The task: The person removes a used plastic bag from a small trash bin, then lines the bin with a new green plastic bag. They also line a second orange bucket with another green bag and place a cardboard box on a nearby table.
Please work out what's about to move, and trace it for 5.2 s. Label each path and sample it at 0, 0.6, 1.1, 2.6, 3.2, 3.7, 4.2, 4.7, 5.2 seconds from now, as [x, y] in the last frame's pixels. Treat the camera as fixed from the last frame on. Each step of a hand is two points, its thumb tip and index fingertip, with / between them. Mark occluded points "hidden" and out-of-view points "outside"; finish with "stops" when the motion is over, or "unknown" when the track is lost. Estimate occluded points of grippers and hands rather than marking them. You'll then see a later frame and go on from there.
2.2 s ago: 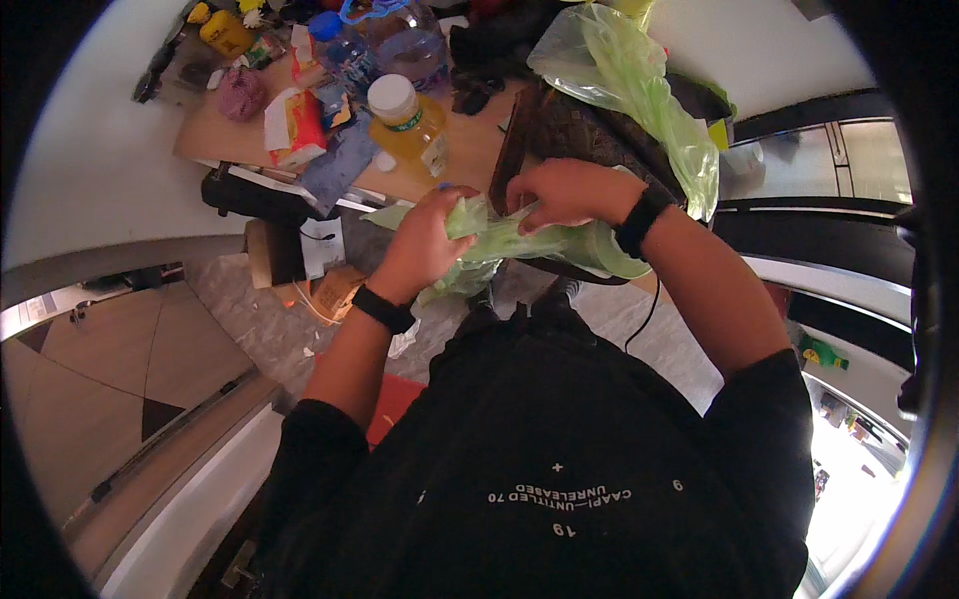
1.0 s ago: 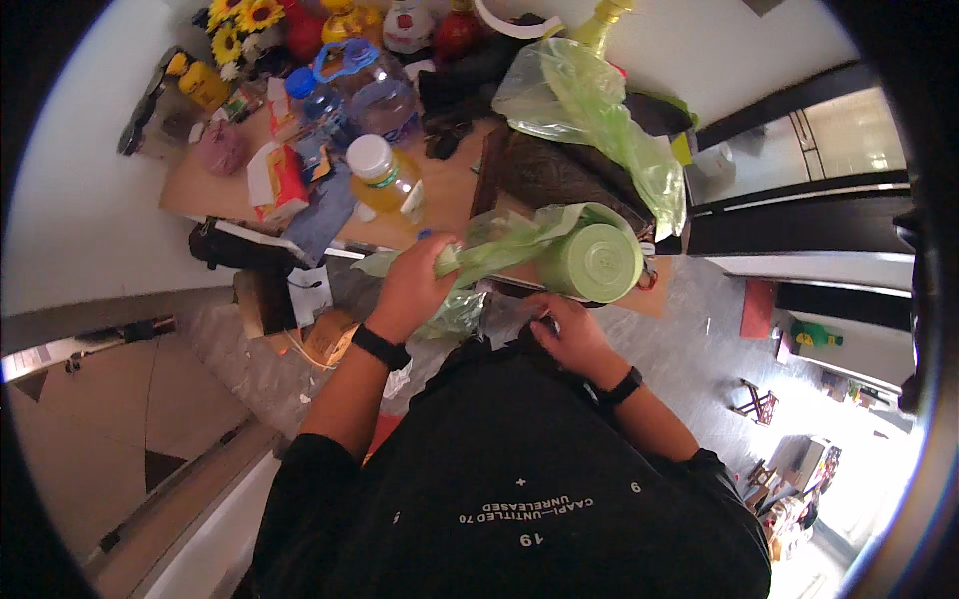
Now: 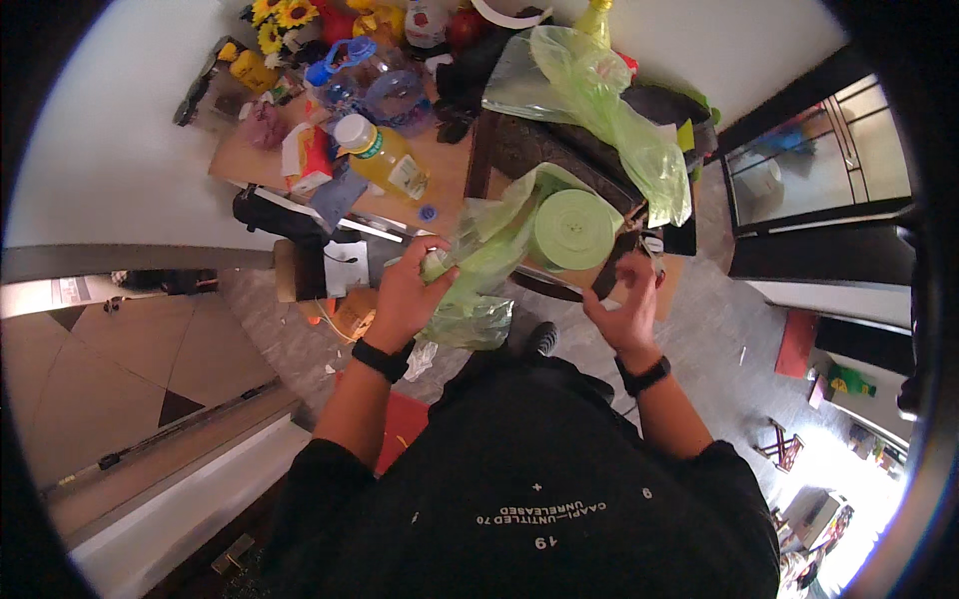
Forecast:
green plastic bag: [468, 292] [439, 269] [437, 265] [448, 270] stops
left hand: [455, 272]/[442, 246] [452, 266]/[438, 235] [436, 242]/[429, 228] [437, 256]/[435, 246] [443, 262]/[449, 246] [449, 256]/[451, 262] [445, 258]/[439, 260] [440, 257]/[434, 256] [443, 266]/[457, 233]
right hand: [583, 287]/[617, 249] [466, 247]/[451, 230] [486, 241]/[486, 222] [502, 237]/[500, 223] [509, 254]/[494, 234] [518, 231]/[517, 213] [512, 231]/[513, 212] [510, 225]/[513, 209] [488, 250]/[473, 230]

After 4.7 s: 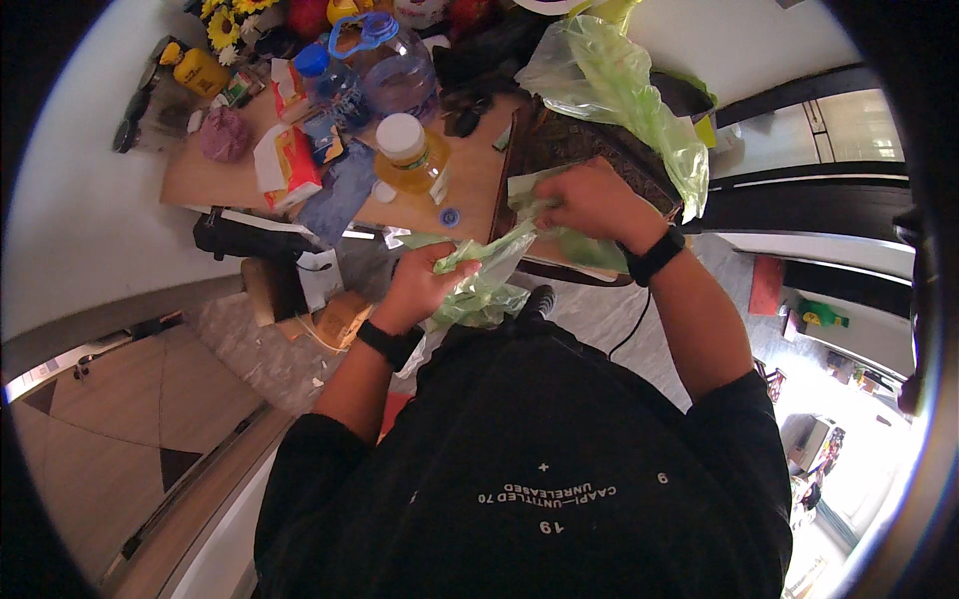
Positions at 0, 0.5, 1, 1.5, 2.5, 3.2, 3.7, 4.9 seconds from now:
green plastic bag: [482, 279] [484, 281] [488, 287] [486, 281] [464, 288] [819, 361] [743, 438] [819, 428]
green plastic bag: [614, 90] [614, 90] [614, 90] [614, 90] [651, 88] [711, 342] [788, 402] [829, 410]
left hand: [476, 267]/[463, 265] [480, 275]/[491, 239] [516, 258]/[498, 258] [492, 252]/[494, 253] [470, 310]/[468, 238] [807, 414]/[846, 289] [747, 437]/[775, 395] [814, 432]/[816, 420]
right hand: [546, 225]/[544, 207] [528, 254]/[509, 235] [528, 227]/[527, 224] [531, 225]/[529, 226] [698, 132]/[712, 119] [649, 410]/[682, 329] [768, 428]/[773, 412] [817, 435]/[824, 433]

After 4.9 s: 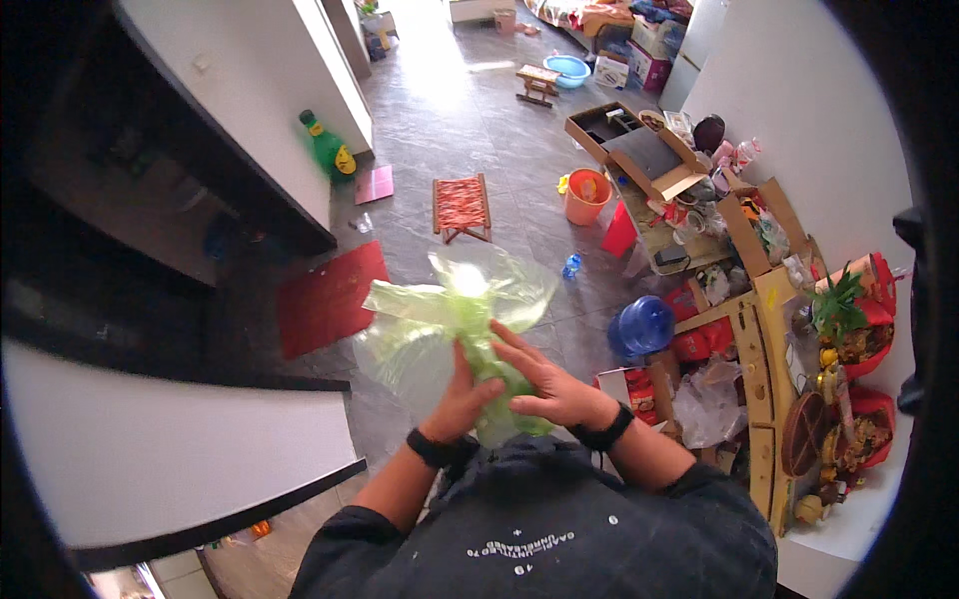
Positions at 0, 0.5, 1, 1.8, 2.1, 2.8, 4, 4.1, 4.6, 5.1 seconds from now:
green plastic bag: [487, 359] [461, 28] outside outside outside outside outside stops
green plastic bag: [427, 311] [452, 133] [492, 66] [484, 6] outside outside outside stops
left hand: [504, 379]/[472, 322] [494, 177]/[488, 140] [516, 75]/[518, 68] [487, 8]/[494, 4] outside outside [485, 15]/[481, 19] [488, 20]/[487, 21] stops
right hand: [511, 405]/[490, 345] [496, 161]/[505, 135] [526, 65]/[526, 58] outside outside outside [512, 11]/[513, 12] stops

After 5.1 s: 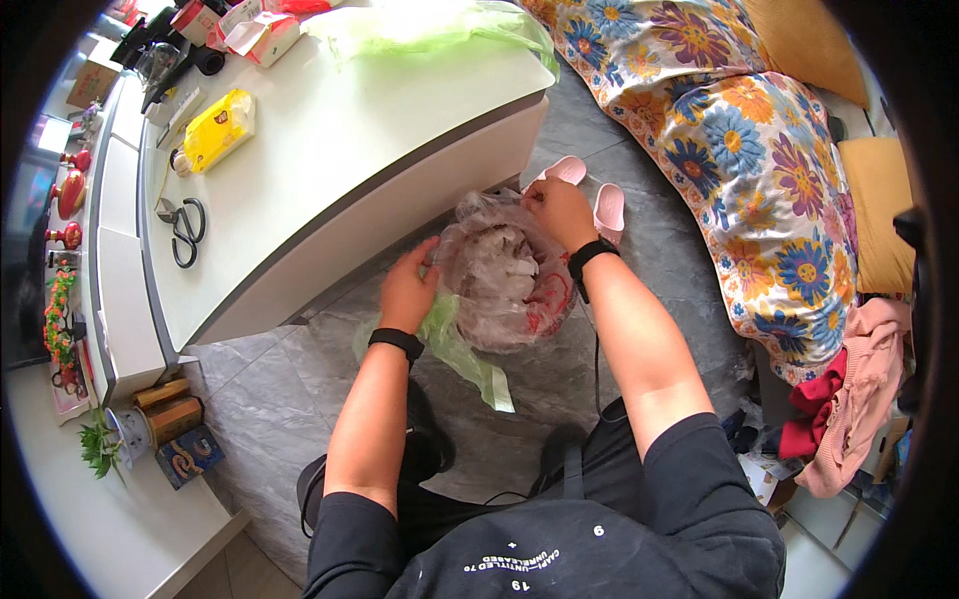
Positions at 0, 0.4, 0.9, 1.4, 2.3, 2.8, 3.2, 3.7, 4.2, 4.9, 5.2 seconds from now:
clear plastic bag with red print: [503, 273] [505, 277] [513, 301] [518, 307] [515, 336] [515, 330] [520, 326] [516, 330] [504, 347] [513, 329] [507, 337]
dark bin rim ring: [503, 276] [506, 279] [516, 304] [522, 308] [518, 336] [517, 328] [521, 325] [518, 329] [507, 344] [516, 323] [515, 323]
small pink trash bin: [503, 277] [506, 281] [516, 305] [522, 309] [516, 338] [519, 328] stops
left hand: [436, 271]/[432, 240] [438, 269]/[436, 238] [450, 262]/[445, 255] [461, 264]/[469, 258] [472, 282]/[471, 275] [462, 277]/[460, 265] [466, 275]/[460, 263] [473, 274]/[468, 263] [468, 288]/[472, 285] [464, 282]/[460, 285] [466, 282]/[458, 284]
right hand: [529, 201]/[528, 196] [536, 208]/[537, 203] [560, 239]/[558, 232] [537, 264]/[537, 247] [527, 250]/[529, 246] [578, 264]/[580, 273] [582, 283]/[585, 275] [583, 285]/[585, 290] [574, 299]/[554, 279] [492, 406]/[495, 379] [505, 389]/[506, 379]

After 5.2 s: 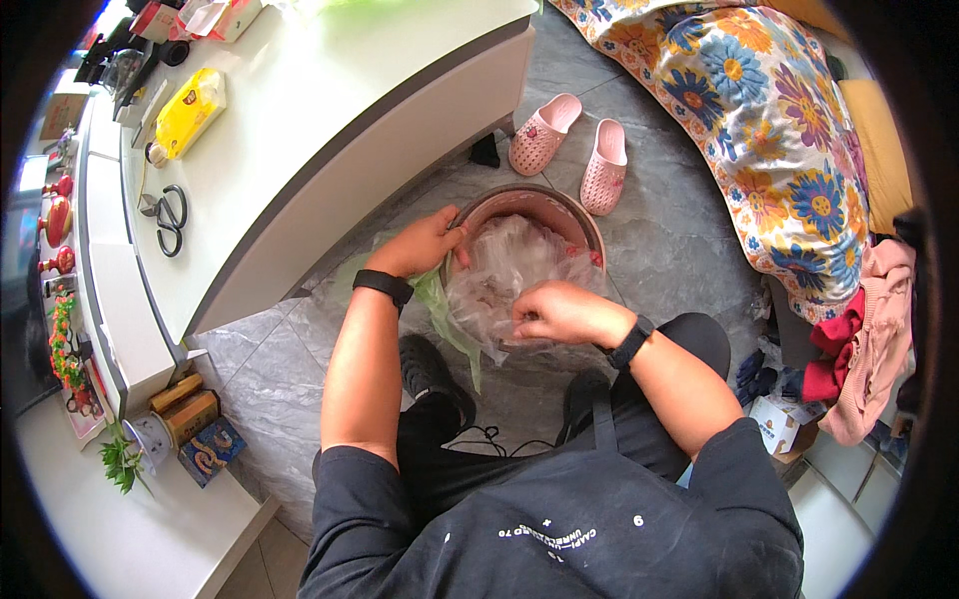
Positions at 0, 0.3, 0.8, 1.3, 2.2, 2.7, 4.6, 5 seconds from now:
green plastic bag: [424, 297] [424, 297] [424, 297] [424, 297] [424, 297] [387, 324] [534, 195] [559, 204]
clear plastic bag with red print: [517, 282] [504, 292] [664, 286] [738, 245] [683, 233] [697, 272] stops
dark bin rim ring: [524, 267] [516, 272] [499, 283] [425, 243] [415, 273] [426, 279] stops
left hand: [468, 228]/[460, 231] [465, 228]/[458, 224] [463, 232]/[461, 221] [390, 216]/[400, 215] [369, 301]/[364, 303] [342, 309]/[324, 305] [349, 228]/[352, 193] [454, 240]/[464, 163]
right hand: [520, 336]/[520, 326] [524, 306]/[530, 295] [805, 278]/[806, 254] [870, 260]/[861, 234] [742, 218]/[739, 222] [732, 197]/[736, 157] [675, 109]/[673, 98] [496, 338]/[508, 255]

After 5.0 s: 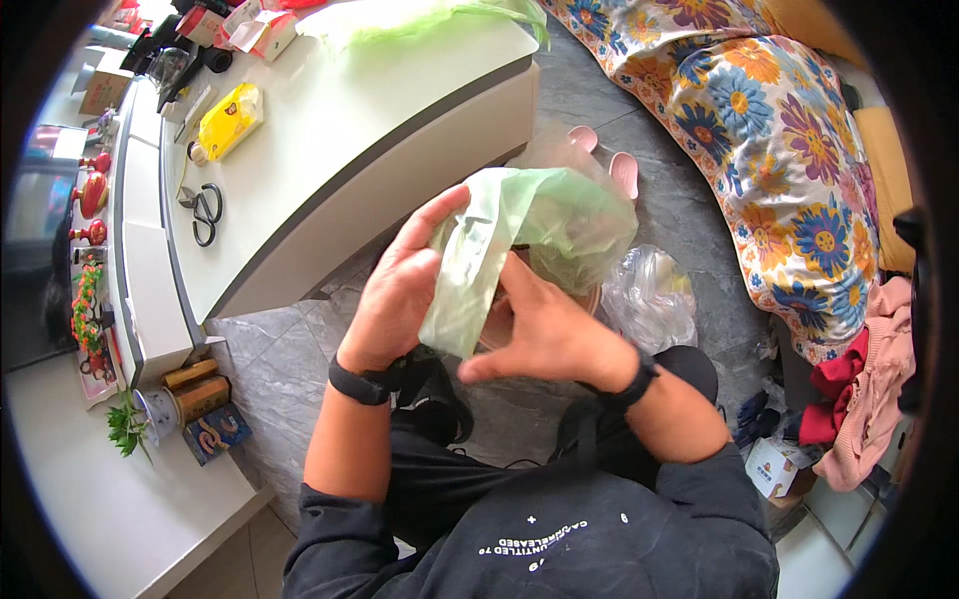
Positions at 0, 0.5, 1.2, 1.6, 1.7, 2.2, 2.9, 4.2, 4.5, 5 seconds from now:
green plastic bag: [532, 232] [519, 263] [575, 304] [535, 280] [515, 268] [501, 243] [478, 226] [555, 212] [557, 220] [478, 229]
left hand: [435, 258]/[455, 192] [465, 285]/[416, 169] [509, 312]/[516, 240] [426, 245]/[440, 240] [401, 227]/[426, 231] [354, 230]/[385, 229] [348, 214]/[411, 182] [491, 286]/[491, 281] [484, 271]/[480, 272] [403, 228]/[420, 223]
right hand: [472, 348]/[491, 276] [572, 259]/[542, 236] [629, 267]/[581, 242] [676, 167]/[624, 162] [677, 201]/[613, 192] [664, 226]/[653, 223] [553, 331]/[567, 285] [584, 202]/[608, 144] [606, 187]/[626, 162] [513, 319]/[527, 288]

